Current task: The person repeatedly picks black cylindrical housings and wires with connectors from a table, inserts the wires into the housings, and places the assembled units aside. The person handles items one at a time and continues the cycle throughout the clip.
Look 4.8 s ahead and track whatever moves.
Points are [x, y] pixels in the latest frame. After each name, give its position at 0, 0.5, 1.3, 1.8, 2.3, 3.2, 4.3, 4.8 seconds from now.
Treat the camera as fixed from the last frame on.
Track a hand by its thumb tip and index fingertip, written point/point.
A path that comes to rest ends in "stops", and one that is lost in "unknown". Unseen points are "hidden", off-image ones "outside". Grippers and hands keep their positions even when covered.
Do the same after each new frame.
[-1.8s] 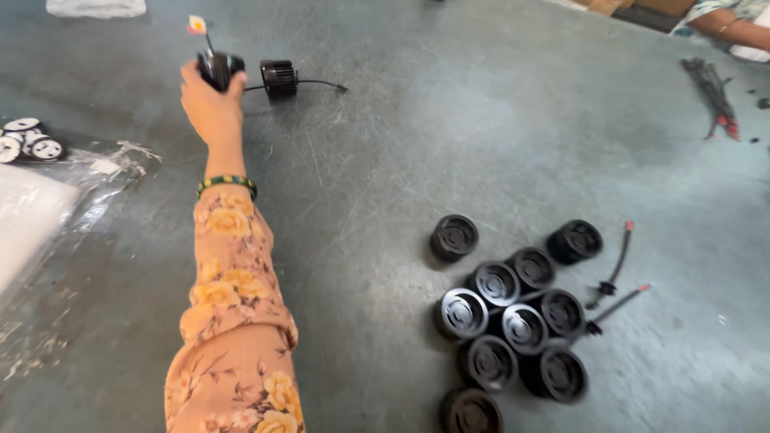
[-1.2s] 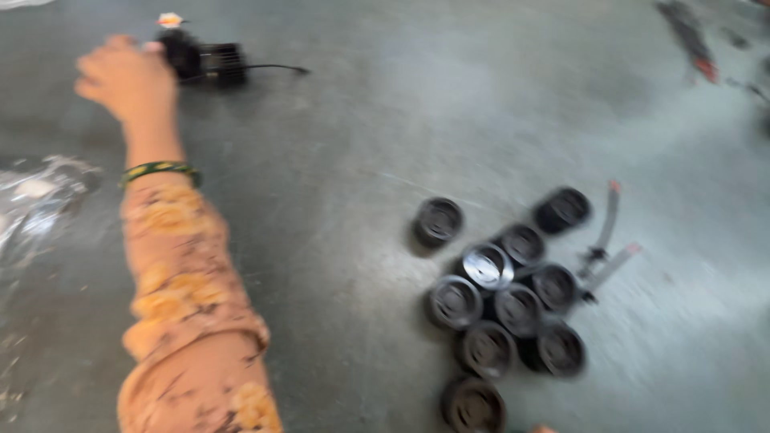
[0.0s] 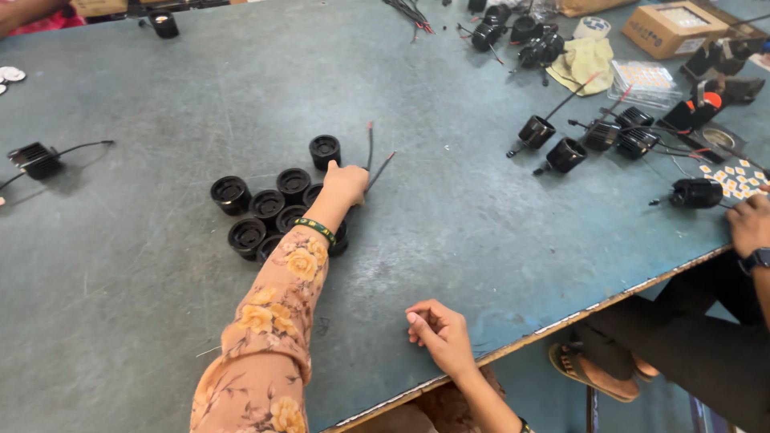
black finned cylindrical housing: [275, 290] [275, 290] [275, 290] [275, 290] [327, 282] [336, 299] [362, 347] [340, 339]
black wire with connector: [375, 178] [425, 281] [397, 293] [411, 301] [404, 341] [395, 360] [428, 398] [389, 396]
left hand: [362, 209]/[364, 190] [385, 225]/[383, 201] [384, 335]/[382, 331] [309, 310]/[259, 269] [306, 268]/[345, 269] [330, 298]/[346, 277] [379, 389]/[380, 320] [370, 357]/[338, 310]
right hand: [411, 318]/[409, 316] [410, 316]/[406, 316] [404, 289]/[395, 282] [414, 292]/[407, 287] [415, 356]/[413, 360] [405, 369]/[406, 376] [417, 374]/[409, 366] [388, 386]/[391, 391]

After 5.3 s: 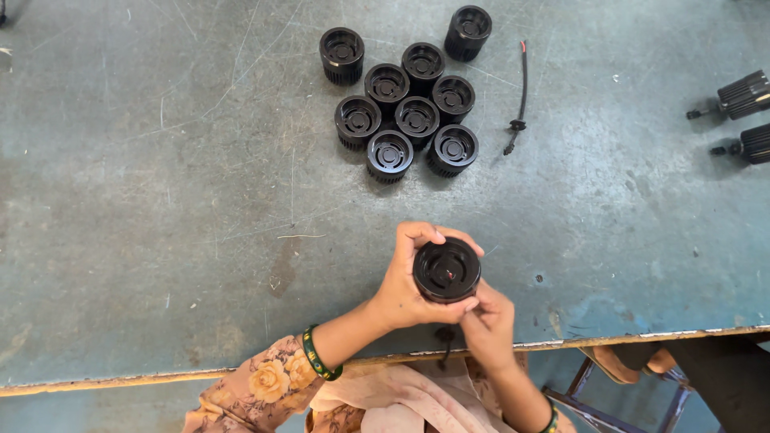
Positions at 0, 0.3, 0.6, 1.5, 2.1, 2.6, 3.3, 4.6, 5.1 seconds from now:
black finned cylindrical housing: [446, 269] [459, 272] [459, 278] [465, 278] [464, 284] [461, 290] [516, 236] outside outside
black wire with connector: [446, 333] [457, 325] [457, 330] [483, 267] [491, 267] [483, 254] [514, 228] [764, 25] [764, 25]
black wire with connector: hidden hidden hidden hidden hidden hidden hidden [517, 125] [541, 146]
left hand: [474, 304]/[439, 241] [472, 298]/[459, 240] [465, 307]/[468, 245] [472, 318]/[469, 255] [475, 320]/[473, 243] [464, 326]/[465, 257] [457, 283]/[444, 222] [428, 291]/[428, 270] [448, 242]/[455, 232]
right hand: [457, 299]/[449, 287] [502, 288]/[510, 269] [465, 294]/[469, 276] [510, 233]/[513, 240] [498, 251]/[488, 227] [470, 266]/[466, 272] [527, 210]/[522, 211] [551, 82]/[560, 89] [552, 130]/[548, 127]

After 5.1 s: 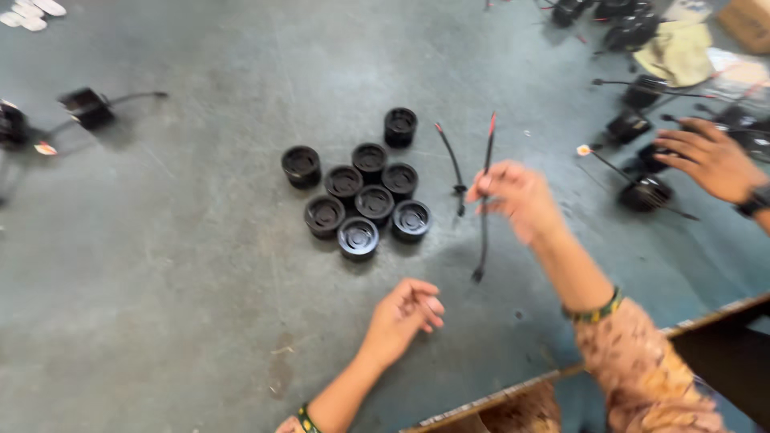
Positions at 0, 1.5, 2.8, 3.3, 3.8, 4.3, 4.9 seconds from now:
black finned cylindrical housing: [410, 221] [410, 221] [410, 221] [416, 235] [387, 252] [396, 258] [402, 272]
black wire with connector: [485, 198] [424, 308] [481, 310] [485, 313] [449, 306] [445, 302] [439, 298]
left hand: [430, 301]/[434, 290] [422, 289]/[434, 286] [429, 243]/[399, 205] [402, 225]/[414, 225] [367, 245]/[403, 241] [380, 253]/[414, 245] [399, 290]/[403, 242]
right hand: [488, 184]/[485, 182] [436, 293]/[435, 288] [479, 281]/[471, 279] [485, 281]/[476, 280] [450, 313]/[453, 314] [445, 307]/[447, 306] [438, 307]/[445, 305]

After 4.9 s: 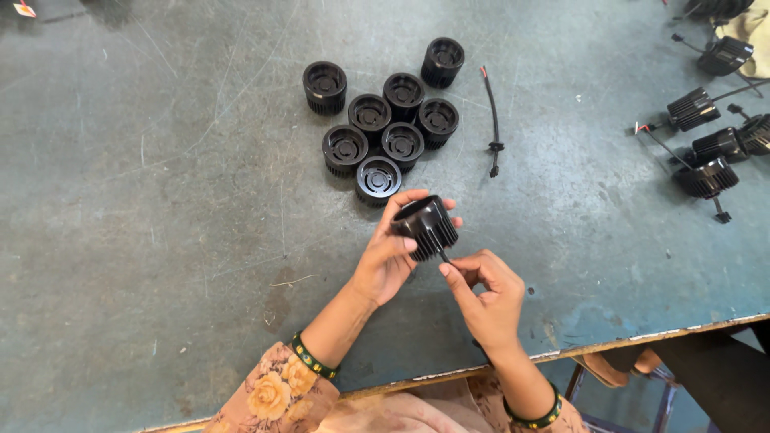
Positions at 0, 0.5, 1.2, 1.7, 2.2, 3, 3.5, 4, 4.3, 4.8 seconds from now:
black finned cylindrical housing: [425, 227] [446, 277] [449, 279] [448, 277] [452, 264] [442, 250] [448, 259] [446, 252] [439, 244] [446, 252]
black wire with connector: [448, 261] [477, 334] [482, 334] [489, 328] [483, 330] [473, 277] [484, 319] [480, 319] [469, 301] [473, 310]
left hand: [413, 246]/[424, 195] [469, 314]/[457, 250] [475, 324]/[460, 241] [473, 315]/[459, 240] [469, 306]/[461, 226] [460, 294]/[448, 214] [467, 298]/[459, 222] [464, 294]/[454, 216] [456, 283]/[444, 209] [461, 290]/[452, 217]
right hand: [447, 270]/[454, 269] [457, 282]/[456, 260] [451, 287]/[445, 279] [455, 279]/[450, 267] [456, 277]/[455, 256] [470, 265]/[476, 263] [462, 268]/[462, 254] [457, 265]/[457, 241] [454, 277]/[445, 273] [454, 282]/[448, 276]

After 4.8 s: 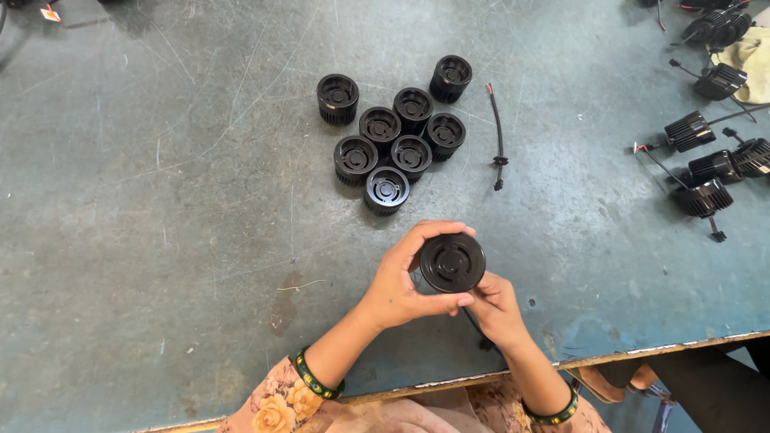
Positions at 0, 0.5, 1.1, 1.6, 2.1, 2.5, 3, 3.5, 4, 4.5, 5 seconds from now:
black finned cylindrical housing: [451, 263] [455, 272] [449, 265] [443, 267] [433, 259] [433, 259] [433, 259] [419, 233] [429, 241] stops
black wire with connector: [473, 321] [471, 326] [469, 322] [493, 311] [464, 291] [452, 315] [492, 320] [466, 314] [459, 305] stops
left hand: [465, 301]/[458, 229] [471, 310]/[467, 242] [470, 303]/[458, 239] [456, 290]/[448, 251] [453, 273]/[446, 253] [445, 266]/[447, 269] [436, 263]/[416, 209] [393, 223]/[421, 222] [417, 242]/[421, 213] [427, 256]/[423, 211] [426, 255]/[422, 210]
right hand: [455, 293]/[449, 287] [466, 281]/[465, 272] [464, 280]/[469, 275] [491, 284]/[487, 283] [463, 293]/[471, 295] [447, 298]/[444, 305] [491, 298]/[484, 295] [467, 319]/[465, 322] [461, 311]/[460, 314] stops

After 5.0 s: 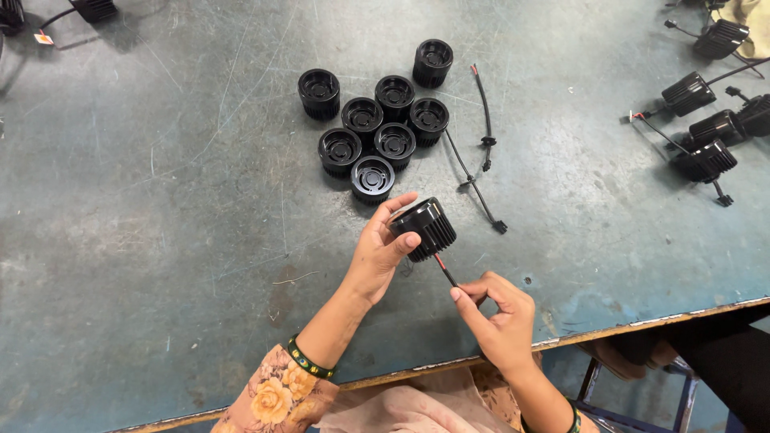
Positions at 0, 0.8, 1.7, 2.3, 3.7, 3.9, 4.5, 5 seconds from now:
black finned cylindrical housing: [423, 229] [419, 225] [440, 240] [461, 274] [454, 265] [453, 261] [447, 248] [447, 249]
black wire with connector: [455, 285] [458, 282] [463, 272] hidden [497, 330] [499, 330] [510, 329] [495, 249]
left hand: [417, 239]/[414, 197] [396, 210]/[426, 217] [442, 265]/[431, 212] [473, 316]/[461, 237] [468, 307]/[453, 234] [469, 306]/[450, 229] [465, 291]/[440, 218] [472, 289]/[443, 213]
right hand: [457, 291]/[463, 294] [460, 286]/[470, 291] [460, 278]/[466, 271] [473, 280]/[472, 267] [478, 272]/[480, 268] [487, 273]/[490, 266] [478, 272]/[481, 270] [493, 247]/[490, 240]

